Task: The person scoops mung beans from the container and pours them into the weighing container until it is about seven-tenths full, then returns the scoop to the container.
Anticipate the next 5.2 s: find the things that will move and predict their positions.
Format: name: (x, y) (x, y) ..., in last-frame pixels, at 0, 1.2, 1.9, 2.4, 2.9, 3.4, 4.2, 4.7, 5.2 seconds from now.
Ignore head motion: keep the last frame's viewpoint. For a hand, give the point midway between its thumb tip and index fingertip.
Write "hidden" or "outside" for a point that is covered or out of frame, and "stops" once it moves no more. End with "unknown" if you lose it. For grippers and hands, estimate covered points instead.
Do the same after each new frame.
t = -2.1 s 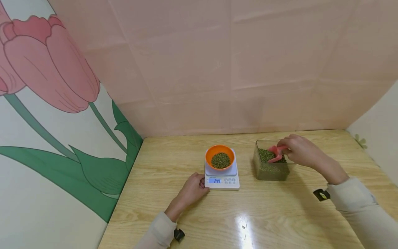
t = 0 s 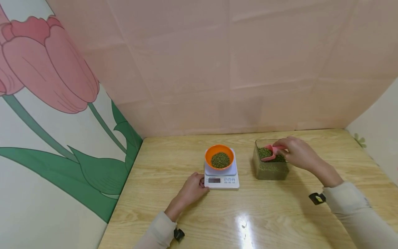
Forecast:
pink plastic scoop: (271, 152) (272, 149) (274, 147) (276, 146) (278, 145) (278, 144) (272, 141) (263, 140) (255, 140)
right hand: (283, 149) (287, 147) (291, 144) (293, 143) (295, 143) (296, 142) (289, 140) (280, 138) (271, 139)

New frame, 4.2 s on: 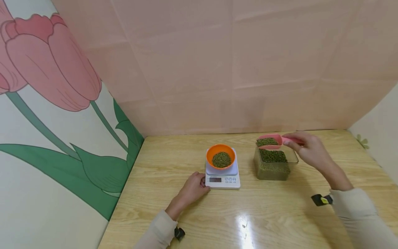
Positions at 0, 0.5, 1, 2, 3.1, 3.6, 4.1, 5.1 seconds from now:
pink plastic scoop: (274, 141) (264, 140) (256, 140) (244, 143) (236, 150) stops
right hand: (291, 140) (282, 139) (273, 139) (260, 141) (251, 148) stops

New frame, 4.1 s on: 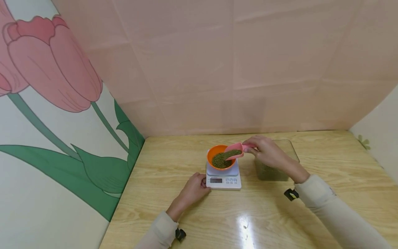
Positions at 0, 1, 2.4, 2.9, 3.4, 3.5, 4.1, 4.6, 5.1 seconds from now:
pink plastic scoop: (237, 151) (238, 149) (237, 146) (240, 143) (244, 142) (245, 142) (253, 139) (262, 139) (269, 138)
right hand: (251, 148) (253, 146) (253, 144) (257, 143) (262, 142) (263, 142) (271, 141) (280, 140) (288, 139)

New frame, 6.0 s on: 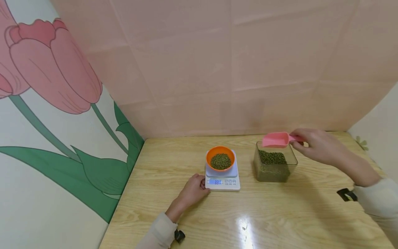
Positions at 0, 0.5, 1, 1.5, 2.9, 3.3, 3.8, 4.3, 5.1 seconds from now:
pink plastic scoop: (279, 140) (282, 143) (280, 148) (280, 151) (274, 153) (272, 154) stops
right hand: (298, 140) (300, 144) (297, 148) (295, 150) (287, 156) stops

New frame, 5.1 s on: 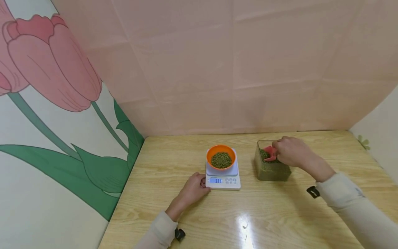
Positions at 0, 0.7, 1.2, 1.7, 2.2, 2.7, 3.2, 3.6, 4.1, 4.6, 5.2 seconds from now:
pink plastic scoop: (271, 153) (271, 153) (271, 152) (271, 151) (271, 150) (272, 150) (274, 148) (274, 148) stops
right hand: (286, 153) (287, 153) (285, 152) (284, 151) (285, 150) (287, 149) (289, 148) (290, 147) (290, 147) stops

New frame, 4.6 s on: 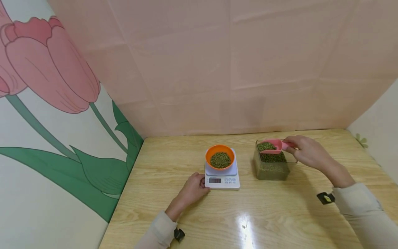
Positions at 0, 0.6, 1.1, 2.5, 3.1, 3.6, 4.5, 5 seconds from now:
pink plastic scoop: (274, 146) (276, 146) (277, 145) (269, 139) (258, 139) (249, 140) (240, 147) (239, 148)
right hand: (291, 145) (292, 145) (293, 145) (285, 139) (273, 139) (265, 140) (255, 146) (254, 147)

